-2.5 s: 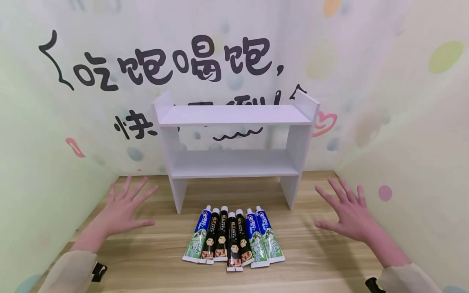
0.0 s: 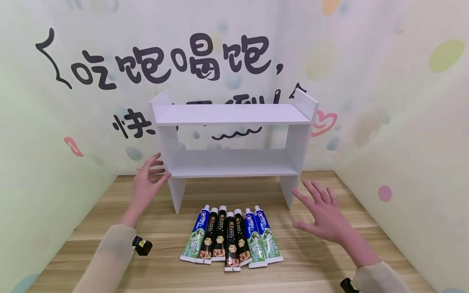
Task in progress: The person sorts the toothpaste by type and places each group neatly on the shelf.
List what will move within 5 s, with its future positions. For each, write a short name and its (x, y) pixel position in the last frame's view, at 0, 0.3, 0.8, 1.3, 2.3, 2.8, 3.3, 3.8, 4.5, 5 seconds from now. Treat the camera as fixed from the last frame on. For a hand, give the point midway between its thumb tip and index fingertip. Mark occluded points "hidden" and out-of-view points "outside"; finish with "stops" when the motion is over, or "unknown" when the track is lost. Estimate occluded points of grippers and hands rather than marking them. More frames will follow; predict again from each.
right hand: (292, 207) (290, 208) (284, 209) (277, 210) (269, 218) (266, 223) (266, 224) (264, 228) (262, 231) (264, 234)

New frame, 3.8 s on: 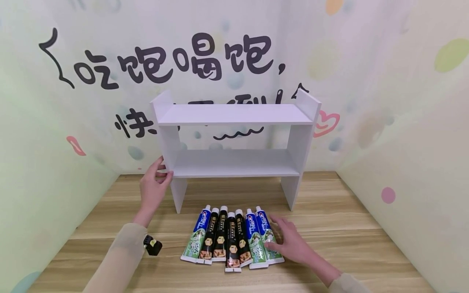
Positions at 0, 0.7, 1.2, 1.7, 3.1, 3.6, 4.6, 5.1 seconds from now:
blue and green toothpaste tube: (267, 235) (267, 235) (267, 235) (268, 236) (259, 190) (261, 146) (247, 97) (237, 90)
right hand: (265, 229) (263, 231) (265, 234) (267, 234) (263, 195) (266, 153) (251, 104) (240, 98)

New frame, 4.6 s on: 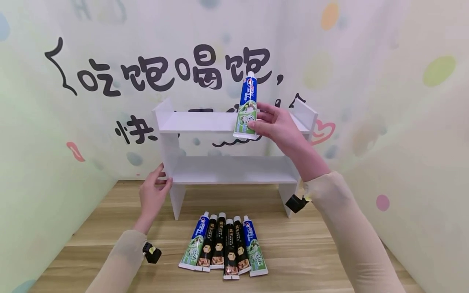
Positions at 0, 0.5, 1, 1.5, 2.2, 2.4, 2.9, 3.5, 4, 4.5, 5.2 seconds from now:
blue and green toothpaste tube: (248, 107) (237, 100) (226, 97) (213, 98) (201, 102) (195, 104) (193, 103) (187, 115) (183, 115) stops
right hand: (251, 113) (240, 106) (229, 103) (217, 104) (204, 107) (200, 107) (197, 107) (190, 116) (186, 120) stops

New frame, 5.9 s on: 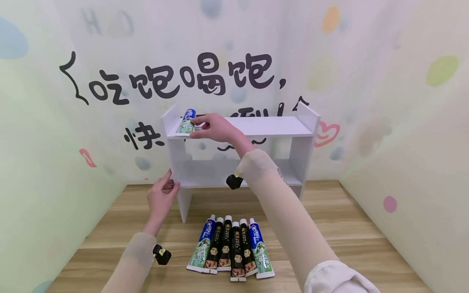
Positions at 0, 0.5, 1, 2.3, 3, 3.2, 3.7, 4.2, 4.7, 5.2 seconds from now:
right hand: (189, 129) (189, 128) (189, 126) (222, 154) (235, 184) (238, 187) (246, 201) (253, 217) (257, 228) (258, 235)

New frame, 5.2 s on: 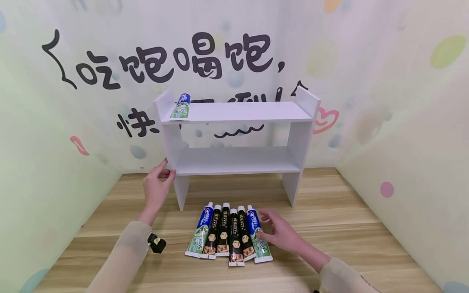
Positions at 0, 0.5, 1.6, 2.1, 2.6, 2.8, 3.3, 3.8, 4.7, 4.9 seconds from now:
blue and green toothpaste tube: (257, 234) (257, 234) (258, 235) (257, 234) (258, 233) (258, 233) (257, 226) (255, 220) (254, 204) (256, 201)
right hand: (256, 223) (255, 231) (254, 229) (257, 229) (258, 228) (259, 228) (259, 225) (259, 221) (257, 207) (258, 204)

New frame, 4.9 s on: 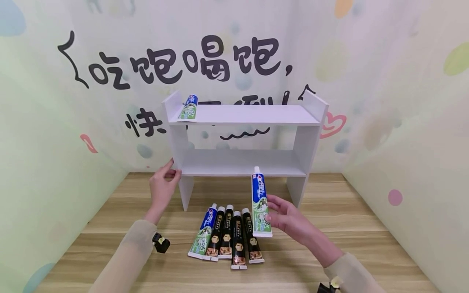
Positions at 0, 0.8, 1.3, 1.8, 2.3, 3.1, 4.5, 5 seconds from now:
blue and green toothpaste tube: (260, 203) (257, 186) (256, 163) (258, 120) (258, 100) (249, 85) (246, 93) (245, 97)
right hand: (263, 207) (261, 191) (262, 167) (262, 126) (261, 103) (250, 90) (250, 96) (247, 100)

